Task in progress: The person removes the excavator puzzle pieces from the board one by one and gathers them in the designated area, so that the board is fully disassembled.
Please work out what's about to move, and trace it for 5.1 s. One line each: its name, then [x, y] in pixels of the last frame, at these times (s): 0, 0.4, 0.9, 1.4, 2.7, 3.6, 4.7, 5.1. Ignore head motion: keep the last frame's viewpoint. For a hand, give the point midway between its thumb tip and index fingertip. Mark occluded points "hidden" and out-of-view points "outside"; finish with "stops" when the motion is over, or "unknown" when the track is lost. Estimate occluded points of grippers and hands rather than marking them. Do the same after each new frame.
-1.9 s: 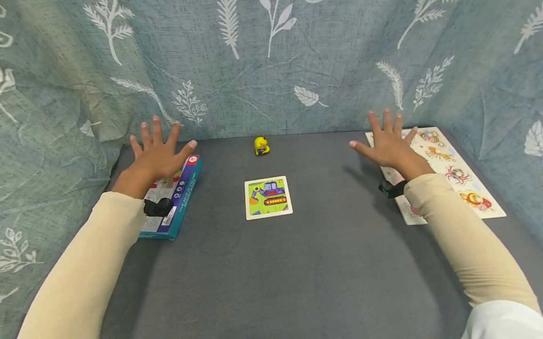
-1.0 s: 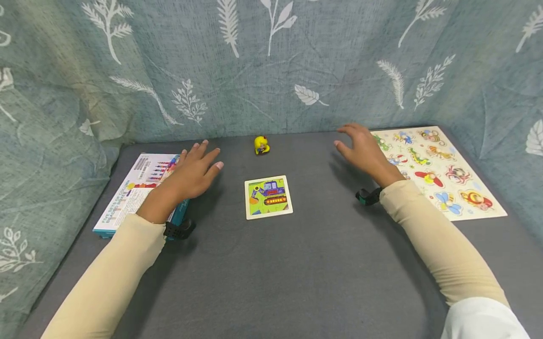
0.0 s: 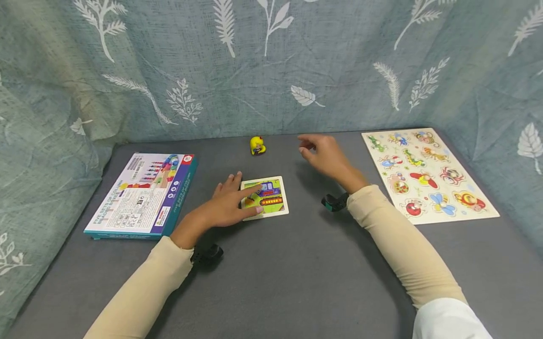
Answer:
left hand: [250, 196] [252, 206] [252, 206] [253, 210] unknown
right hand: [287, 144] [280, 152] [266, 170] [254, 180] [244, 184] stops

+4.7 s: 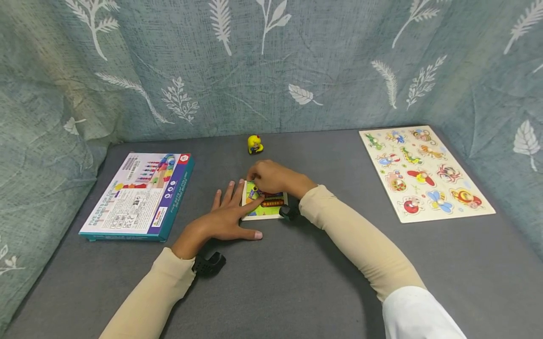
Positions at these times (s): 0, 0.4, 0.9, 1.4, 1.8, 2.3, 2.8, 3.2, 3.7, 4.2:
green corner jigsaw piece with excavator arm: [252, 188] [252, 188] [251, 188] [259, 181] [271, 177] [283, 175] [290, 176] [294, 176] stops
right hand: [242, 179] [241, 182] [240, 181] [249, 174] [261, 171] [272, 169] [278, 171] stops

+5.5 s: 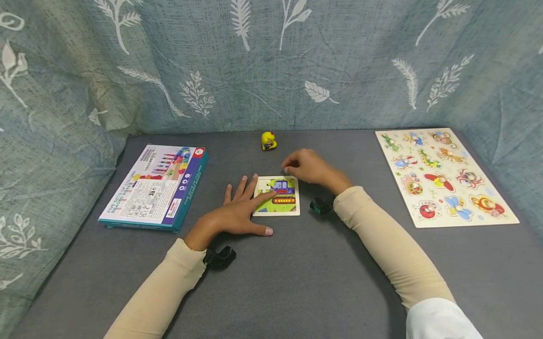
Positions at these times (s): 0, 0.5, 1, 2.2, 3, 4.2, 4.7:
right hand: [273, 168] [264, 175] [263, 177] stops

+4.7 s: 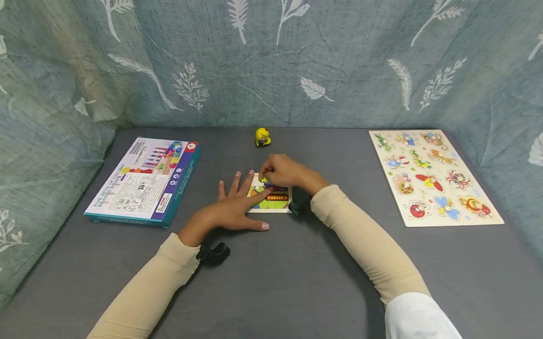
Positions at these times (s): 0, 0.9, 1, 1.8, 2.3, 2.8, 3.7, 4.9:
green and purple edge jigsaw piece: [266, 181] [267, 181] [267, 180] [269, 177] [272, 175] [278, 170] [301, 170] [317, 170]
right hand: [254, 176] [254, 178] [255, 178] [258, 174] [259, 170] [266, 165] [289, 165] [305, 166]

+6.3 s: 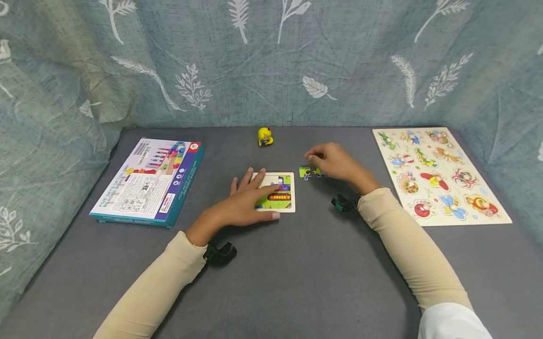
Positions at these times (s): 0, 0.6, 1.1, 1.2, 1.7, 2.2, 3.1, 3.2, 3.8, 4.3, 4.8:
corner jigsaw piece with purple excavator cab: [284, 181] [284, 181] [284, 181] [284, 181] [284, 181] [284, 181] [284, 181] [284, 181] [284, 181] [285, 177] [296, 174]
right hand: [294, 158] [281, 160] [271, 167] [270, 168] [266, 170] [265, 172] [267, 174] [269, 172] [268, 175] [270, 172] [281, 167]

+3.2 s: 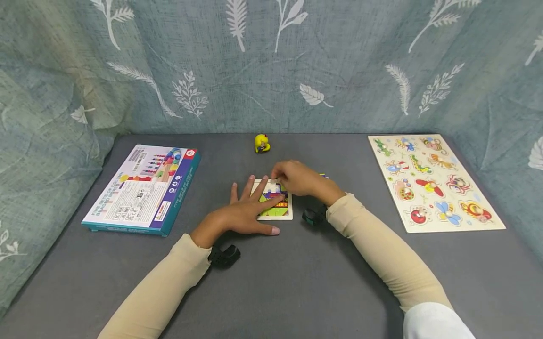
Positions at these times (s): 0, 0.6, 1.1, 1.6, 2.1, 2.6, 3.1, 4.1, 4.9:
corner jigsaw piece with purple excavator cab: [283, 187] [282, 187] [283, 183] [293, 180] [302, 176] [313, 175] [326, 176] [335, 177] [334, 178]
right hand: [266, 178] [265, 181] [267, 177] [278, 173] [289, 170] [299, 168] [311, 170] [321, 173] [322, 167]

